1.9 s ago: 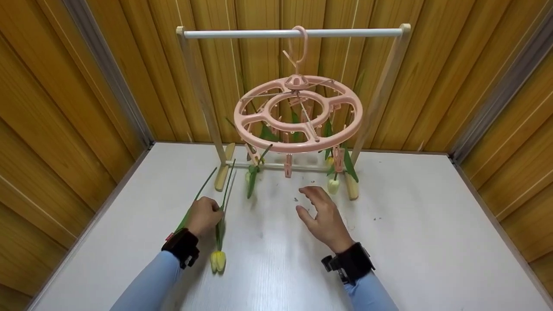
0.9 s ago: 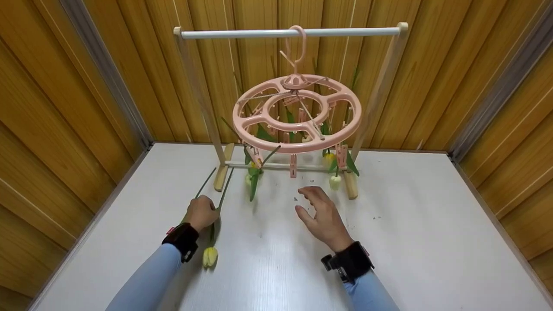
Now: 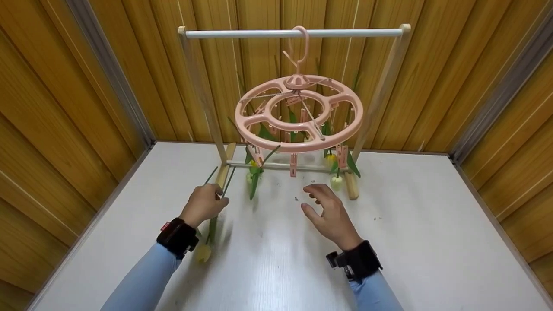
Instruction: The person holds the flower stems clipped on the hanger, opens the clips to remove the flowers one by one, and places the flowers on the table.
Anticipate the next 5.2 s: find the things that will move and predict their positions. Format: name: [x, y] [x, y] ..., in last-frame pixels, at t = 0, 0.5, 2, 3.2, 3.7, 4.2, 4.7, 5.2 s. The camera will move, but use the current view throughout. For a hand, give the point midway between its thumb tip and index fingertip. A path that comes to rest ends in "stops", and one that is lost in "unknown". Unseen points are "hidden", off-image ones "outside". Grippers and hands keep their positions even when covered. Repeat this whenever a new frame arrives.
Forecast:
white tulip with green stem: [257, 173] [257, 173] [257, 173] [281, 187] [288, 185] stops
left hand: [229, 200] [251, 182] [268, 172] [293, 182] [302, 182] [306, 183] [307, 186] [303, 190]
right hand: [306, 200] [310, 199] [314, 194] [315, 192] [320, 182] [317, 177] stops

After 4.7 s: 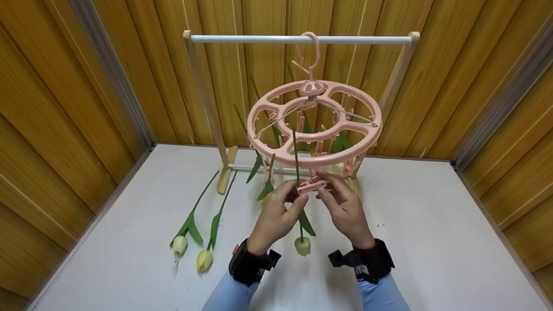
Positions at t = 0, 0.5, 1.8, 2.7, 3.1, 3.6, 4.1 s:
left hand: [313, 193] [309, 197] [298, 206] stops

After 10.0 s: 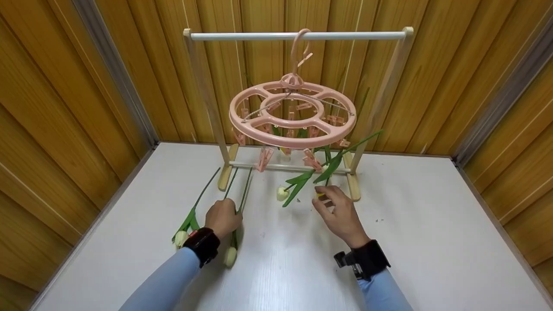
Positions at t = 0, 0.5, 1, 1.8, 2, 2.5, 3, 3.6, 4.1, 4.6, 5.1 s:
white tulip with green stem: [306, 176] [306, 176] [306, 176] [306, 176] [306, 176] [306, 176] [306, 176] [306, 176] [318, 170] [309, 177] [300, 177]
left hand: [237, 218] [237, 216] [239, 213] [238, 218] [242, 209] [264, 200] [292, 202] [312, 200] [315, 195] [316, 187] [311, 184]
right hand: [317, 198] [318, 198] [319, 198] [322, 196] [325, 194] [333, 191] [341, 184] [351, 169] [349, 168] [343, 172] [334, 179]

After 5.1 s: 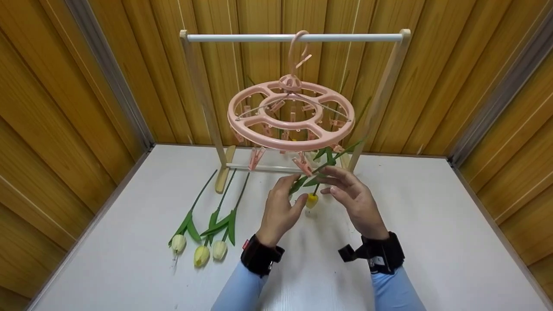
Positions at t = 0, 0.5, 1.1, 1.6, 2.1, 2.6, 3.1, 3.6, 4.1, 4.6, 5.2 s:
right hand: [332, 181] [330, 185] [331, 183] [324, 165] [319, 167] [323, 167] [323, 171] [326, 171] [328, 173] stops

